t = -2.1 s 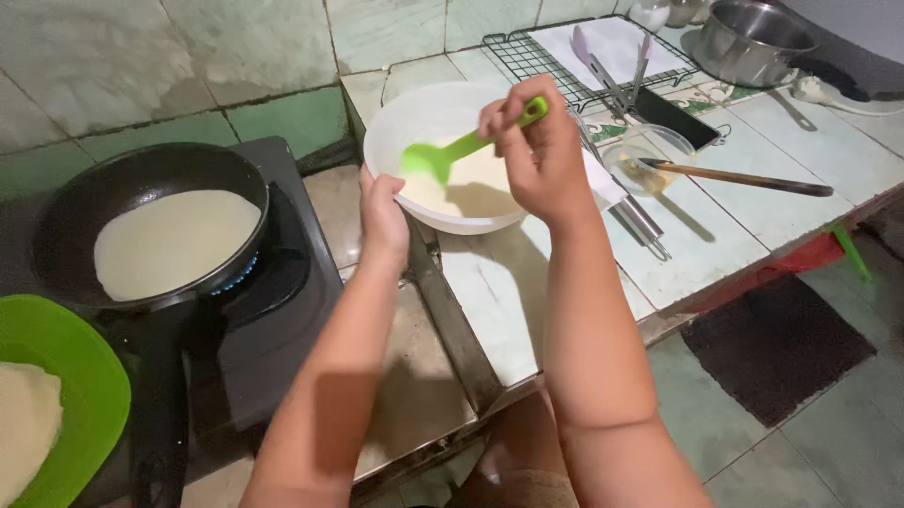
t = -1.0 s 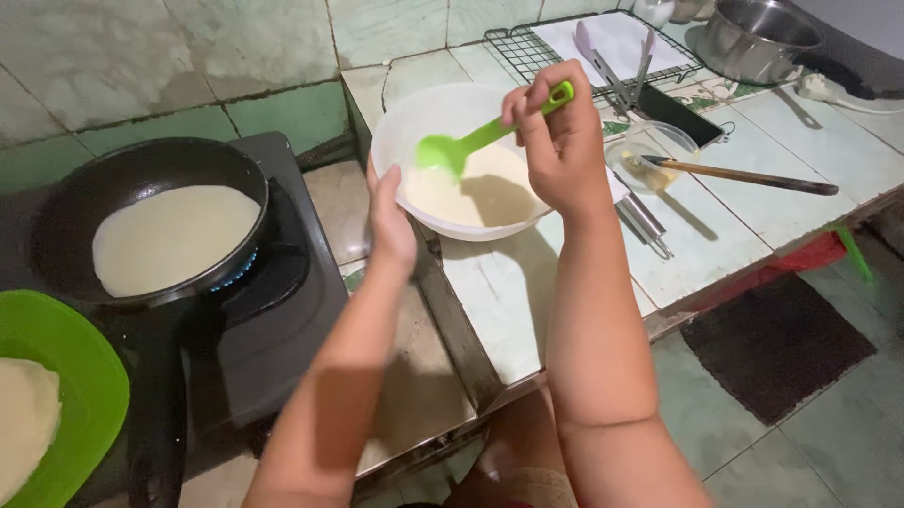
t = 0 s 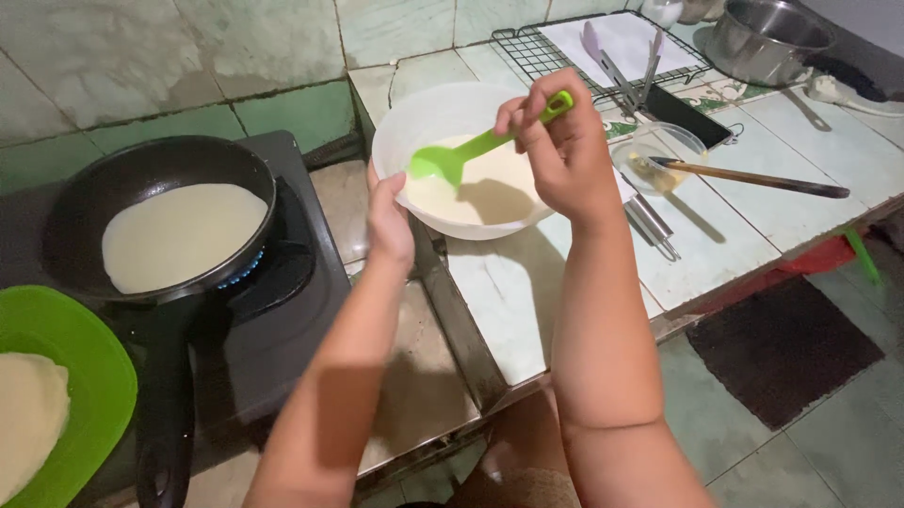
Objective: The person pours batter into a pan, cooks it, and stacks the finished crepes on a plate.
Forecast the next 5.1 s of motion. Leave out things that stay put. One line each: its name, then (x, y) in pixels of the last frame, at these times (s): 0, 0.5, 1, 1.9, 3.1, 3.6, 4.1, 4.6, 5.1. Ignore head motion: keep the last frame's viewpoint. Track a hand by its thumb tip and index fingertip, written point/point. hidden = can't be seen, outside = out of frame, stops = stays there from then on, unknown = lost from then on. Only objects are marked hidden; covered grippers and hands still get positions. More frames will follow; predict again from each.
green plastic ladle: (484, 143) (463, 126) (494, 139) (465, 154) (491, 148) (484, 124) (464, 141) (526, 133) (511, 137)
left hand: (397, 178)/(391, 140) (467, 216)/(390, 176) (390, 185)/(377, 142) (393, 186)/(384, 136) (400, 187)/(394, 133) (468, 225)/(389, 180) (419, 203)/(391, 146) (442, 204)/(384, 152) (487, 234)/(385, 175)
right hand: (521, 114)/(533, 111) (481, 121)/(483, 116) (531, 108)/(541, 102) (499, 128)/(511, 127) (533, 117)/(544, 113) (495, 123)/(499, 110) (494, 121)/(506, 121) (562, 79)/(576, 76) (529, 94)/(550, 88)

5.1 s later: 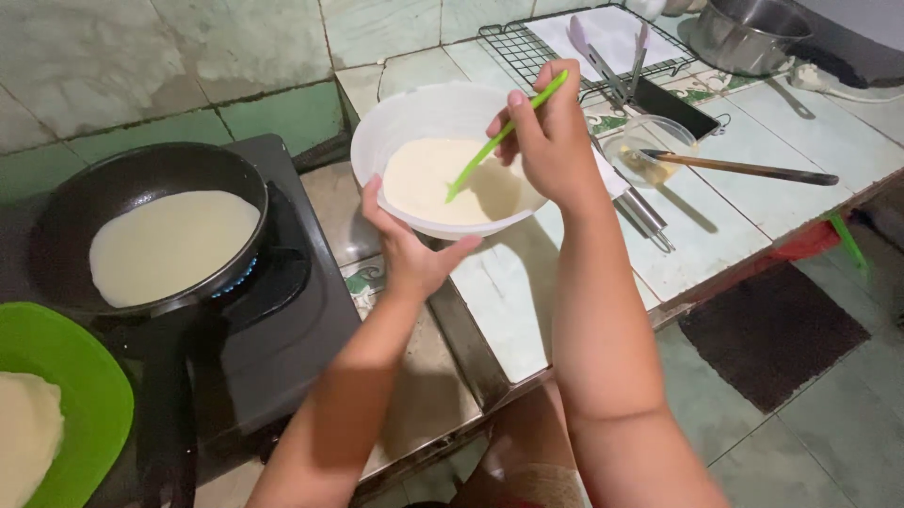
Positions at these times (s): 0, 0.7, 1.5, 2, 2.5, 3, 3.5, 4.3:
green plastic ladle: (500, 137) (506, 123) (478, 143) (518, 136) (526, 148) (522, 107) (532, 109) (485, 132)
left hand: (479, 236)/(374, 179) (485, 232)/(396, 191) stops
right hand: (517, 93)/(538, 86) (523, 91)/(538, 83) (505, 112)/(528, 107) (524, 92)/(556, 86) (558, 83)/(566, 99) (608, 66)/(603, 71) (573, 74)/(576, 71) (514, 86)/(519, 87)

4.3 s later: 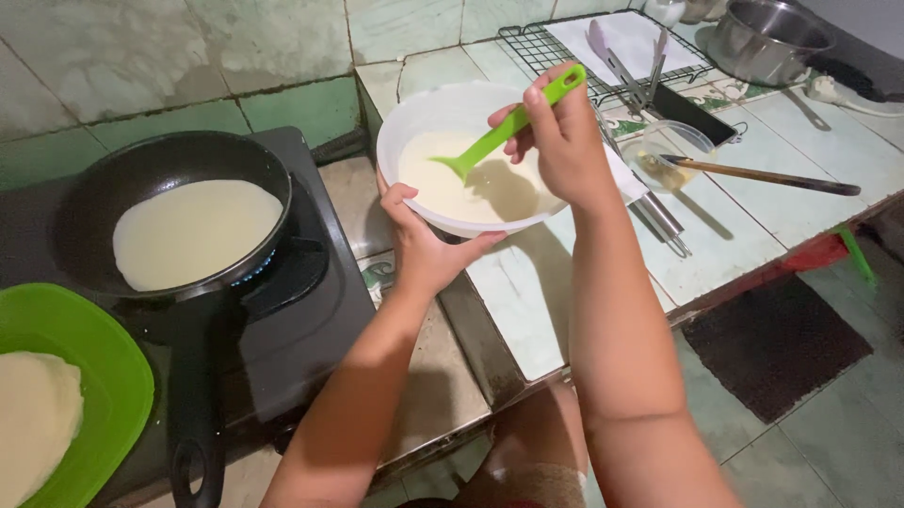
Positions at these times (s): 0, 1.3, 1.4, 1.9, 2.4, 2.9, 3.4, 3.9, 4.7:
green plastic ladle: (501, 133) (554, 153) (556, 143) (513, 129) (552, 165) (532, 125) (560, 107) (521, 122) (550, 149)
right hand: (533, 88)/(537, 89) (588, 96)/(597, 93) (589, 90)/(598, 87) (535, 102)/(545, 98) (598, 91)/(615, 88) (602, 77)/(602, 83) (623, 98)/(593, 100) (520, 98)/(539, 84) (586, 88)/(593, 83)

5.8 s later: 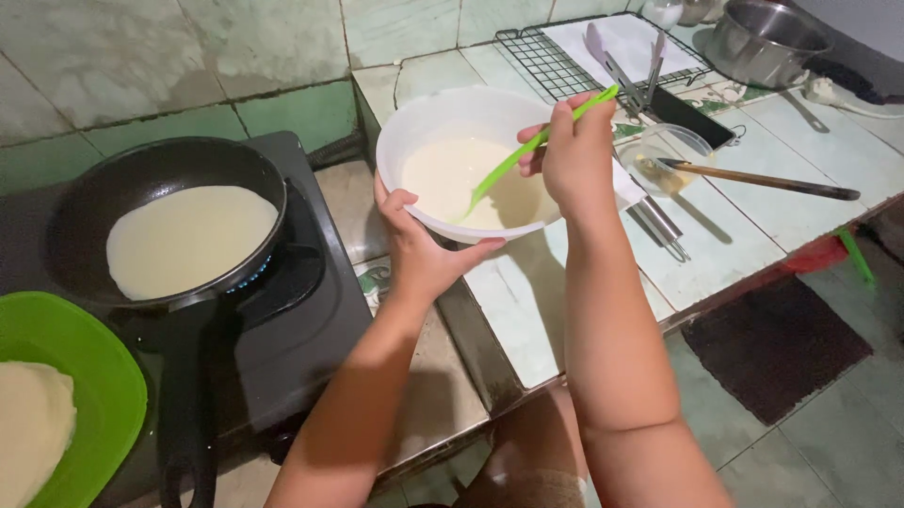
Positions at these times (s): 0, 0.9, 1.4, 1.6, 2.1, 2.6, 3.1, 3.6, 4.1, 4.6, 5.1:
green plastic ladle: (525, 148) (549, 111) (523, 124) (509, 126) (557, 143) (513, 127) (560, 160) (535, 129) (575, 92) (561, 131) (554, 122)
right hand: (566, 101)/(569, 104) (595, 76)/(601, 73) (537, 88)/(546, 84) (534, 96)/(539, 92) (592, 83)/(594, 81) (538, 112)/(551, 102) (607, 103)/(623, 90) (593, 83)/(607, 77) (642, 74)/(660, 81) (608, 74)/(629, 63) (601, 71)/(604, 63)

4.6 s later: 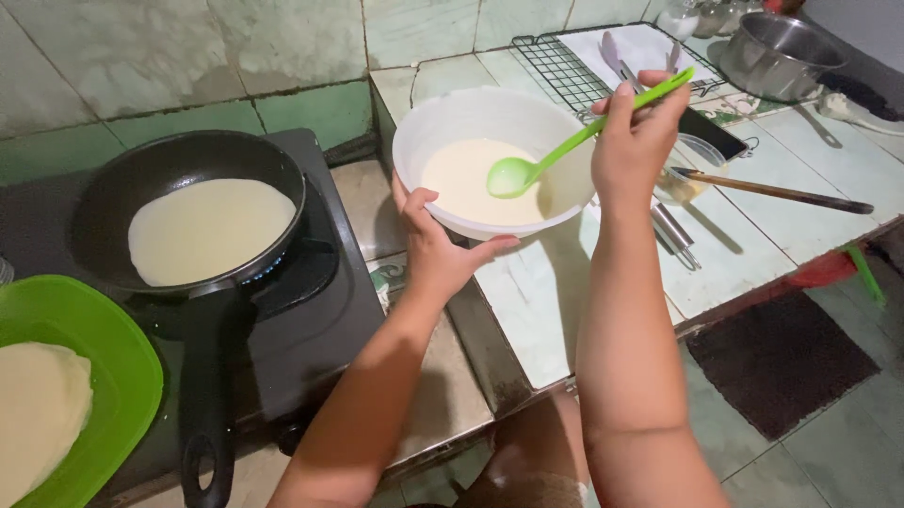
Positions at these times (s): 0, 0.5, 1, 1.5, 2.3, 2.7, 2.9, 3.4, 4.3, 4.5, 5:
green plastic ladle: (576, 140) (570, 130) (566, 137) (595, 93) (499, 132) (495, 144) (536, 157) (508, 141) (575, 134) (582, 150) (523, 134)
right hand: (624, 86)/(646, 76) (618, 83)/(622, 76) (639, 89)/(644, 90) (683, 79)/(686, 82) (507, 124)/(526, 110) (527, 121)/(549, 113) (586, 116)/(609, 99) (542, 129)/(566, 116) (597, 114)/(624, 115) (598, 117)/(628, 112) (552, 120)/(576, 115)

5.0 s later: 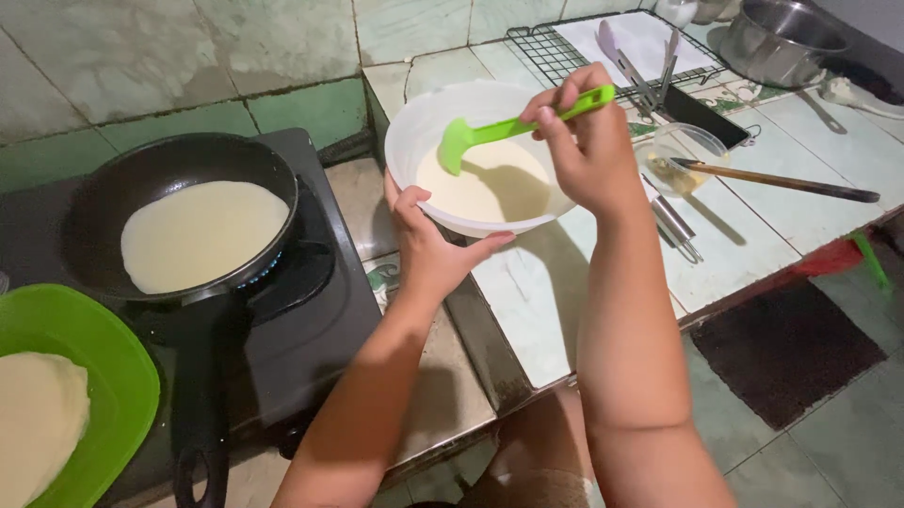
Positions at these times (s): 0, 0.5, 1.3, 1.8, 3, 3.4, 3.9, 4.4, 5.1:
green plastic ladle: (514, 127) (533, 124) (565, 154) (508, 143) (485, 152) (526, 134) (483, 129) (484, 151) (483, 134)
left hand: (508, 235)/(425, 189) (505, 235)/(423, 189) (505, 237)/(424, 191) (505, 236)/(423, 189) (487, 240)/(419, 183) (485, 213)/(401, 202) (493, 216)/(403, 193) (407, 186)/(402, 147) (466, 219)/(411, 171)
right hand: (543, 111)/(567, 105) (562, 110)/(577, 101) (577, 93)/(604, 101) (547, 96)/(567, 96) (514, 132)/(529, 122) (545, 101)/(559, 93) (491, 124)/(501, 108) (511, 127)/(524, 127) (495, 127)/(506, 120)

